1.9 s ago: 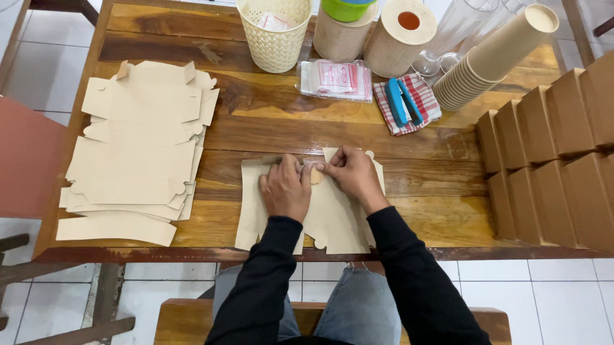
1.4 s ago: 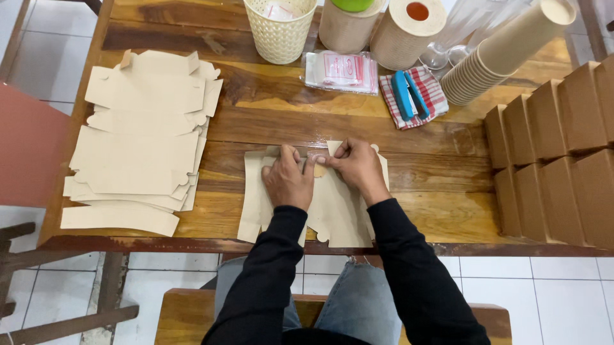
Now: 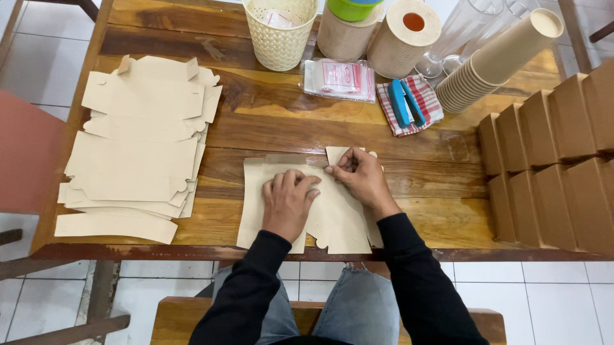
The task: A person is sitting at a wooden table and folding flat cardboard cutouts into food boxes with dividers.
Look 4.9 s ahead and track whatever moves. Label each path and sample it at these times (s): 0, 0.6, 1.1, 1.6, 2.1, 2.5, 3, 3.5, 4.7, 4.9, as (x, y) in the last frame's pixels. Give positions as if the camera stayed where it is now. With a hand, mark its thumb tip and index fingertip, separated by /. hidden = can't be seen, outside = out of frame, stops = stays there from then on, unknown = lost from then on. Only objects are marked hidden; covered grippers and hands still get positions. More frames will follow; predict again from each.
flat cardboard box cutout: (312, 203) (300, 204) stops
left hand: (320, 196)/(315, 183) (311, 205)/(309, 191) (327, 213)/(317, 193) (327, 213)/(322, 184) (326, 211)/(321, 185) (328, 173)/(309, 172) (325, 173)/(302, 158) (327, 173)/(297, 159) (318, 203)/(307, 189) (323, 206)/(322, 195)
right hand: (331, 170)/(340, 165) (353, 190)/(357, 177) (353, 190)/(341, 151) (352, 197)/(344, 194) (335, 175)/(349, 172) (336, 175)/(352, 172) (338, 175)/(355, 171) (344, 172)/(360, 169) (354, 183)/(365, 172) (352, 173)/(363, 171)

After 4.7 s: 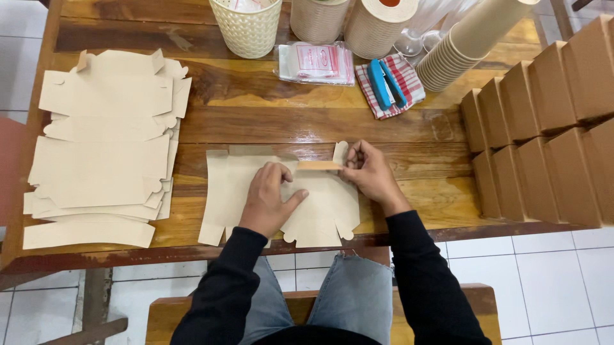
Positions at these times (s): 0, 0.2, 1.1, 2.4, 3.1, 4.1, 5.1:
flat cardboard box cutout: (281, 196) (281, 197) (264, 198) (265, 198) (265, 197) (259, 201) (289, 196)
left hand: (300, 194)/(288, 182) (306, 198)/(304, 186) (289, 201)/(307, 190) (324, 164)/(309, 174) (323, 164)/(310, 175) (311, 181)/(300, 152) (287, 238)/(275, 210)
right hand: (338, 171)/(347, 160) (334, 161)/(345, 158) (329, 185)/(335, 144) (329, 167)/(347, 164) (339, 163)/(355, 161) (337, 166)/(351, 165) (295, 211)/(305, 186)

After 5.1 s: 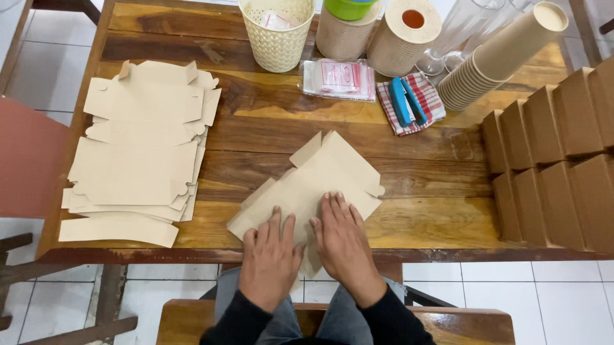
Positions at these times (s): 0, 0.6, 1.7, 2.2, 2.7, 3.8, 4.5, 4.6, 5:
flat cardboard box cutout: (307, 203) (341, 202) (356, 198) (354, 197) (356, 198) (342, 200) stops
left hand: (303, 245)/(292, 217) (332, 260)/(322, 258) (293, 192)/(296, 189) (288, 180)/(274, 166) (287, 179)/(273, 167) (292, 200)/(273, 160) (295, 201)/(268, 151) (302, 201)/(267, 149) (302, 185)/(265, 141)
right hand: (313, 219)/(323, 195) (330, 228)/(324, 190) (306, 177)/(309, 177) (299, 181)/(312, 176) (301, 182)/(318, 176) (334, 200)/(332, 173) (330, 200)/(324, 191) (329, 203)/(323, 195) (319, 174)/(333, 176)

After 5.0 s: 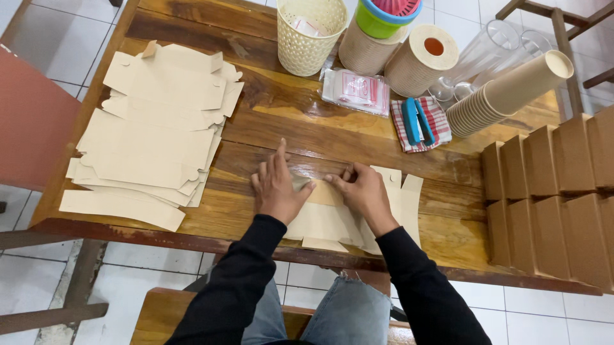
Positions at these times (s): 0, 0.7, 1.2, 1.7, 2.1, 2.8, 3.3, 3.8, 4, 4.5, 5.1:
flat cardboard box cutout: (349, 210) (350, 211) (352, 212) (352, 212) (351, 210) (352, 211) (334, 207) stops
left hand: (312, 189)/(283, 142) (316, 183)/(280, 135) (319, 183)/(279, 137) (326, 182)/(276, 136) (318, 182)/(276, 136) (310, 209)/(286, 147) (292, 204)/(265, 145) (291, 205)/(307, 198) (294, 210)/(317, 189) (308, 207)/(325, 192) (326, 186)/(312, 188)
right hand: (330, 180)/(343, 184) (340, 185)/(357, 186) (331, 184)/(352, 186) (336, 185)/(355, 184) (340, 185)/(357, 183) (347, 189)/(355, 188) (354, 207)/(358, 181) (344, 204)/(344, 179) (344, 203)/(341, 183) (338, 185)/(347, 185) (335, 185)/(351, 186)

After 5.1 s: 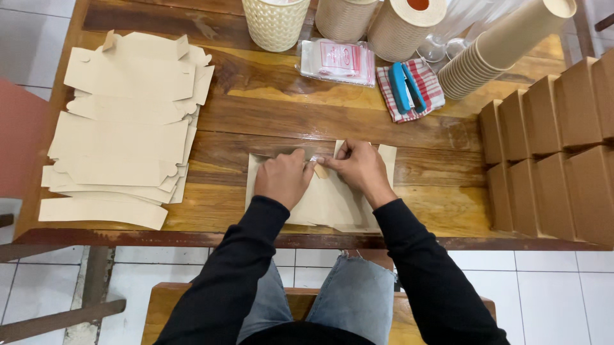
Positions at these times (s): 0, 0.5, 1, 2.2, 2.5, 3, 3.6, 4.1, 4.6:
flat cardboard box cutout: (320, 187) (319, 186) (321, 188) (320, 188) (312, 189) (298, 190) stops
left hand: (312, 166)/(297, 169) (311, 163)/(298, 167) (312, 162)/(300, 172) (313, 198)/(316, 179) (304, 202)/(306, 184) (298, 207)/(309, 184) (309, 210)/(323, 171) (326, 182)/(321, 168) (325, 165)/(307, 152)
right hand: (321, 163)/(338, 163) (322, 162)/(339, 162) (327, 162)/(341, 160) (335, 169)/(342, 162) (357, 187)/(360, 173) (350, 196)/(346, 149) (349, 198)/(345, 185) (332, 165)/(352, 167) (346, 162)/(361, 162)

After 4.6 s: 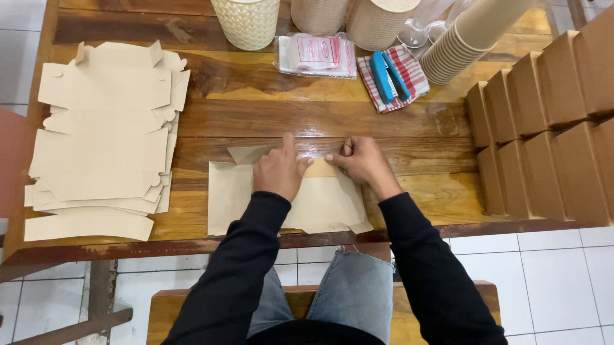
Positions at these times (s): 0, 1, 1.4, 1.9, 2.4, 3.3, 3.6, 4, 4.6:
flat cardboard box cutout: (286, 194) (285, 194) (285, 193) (285, 194) (285, 194) (285, 196) (285, 195) (286, 196) (296, 187)
left hand: (310, 163)/(291, 151) (308, 156)/(290, 148) (308, 162)/(294, 156) (307, 212)/(314, 186) (326, 201)/(341, 166) (337, 187)/(344, 159) (335, 188)/(343, 161) (319, 195)/(334, 168) (281, 208)/(286, 186)
right hand: (332, 158)/(347, 157) (337, 155)/(354, 157) (339, 154)/(355, 156) (353, 171)/(360, 139) (359, 177)/(353, 171) (361, 157)/(375, 152) (358, 158)/(374, 153) (367, 158)/(377, 151) (383, 154)/(386, 150)

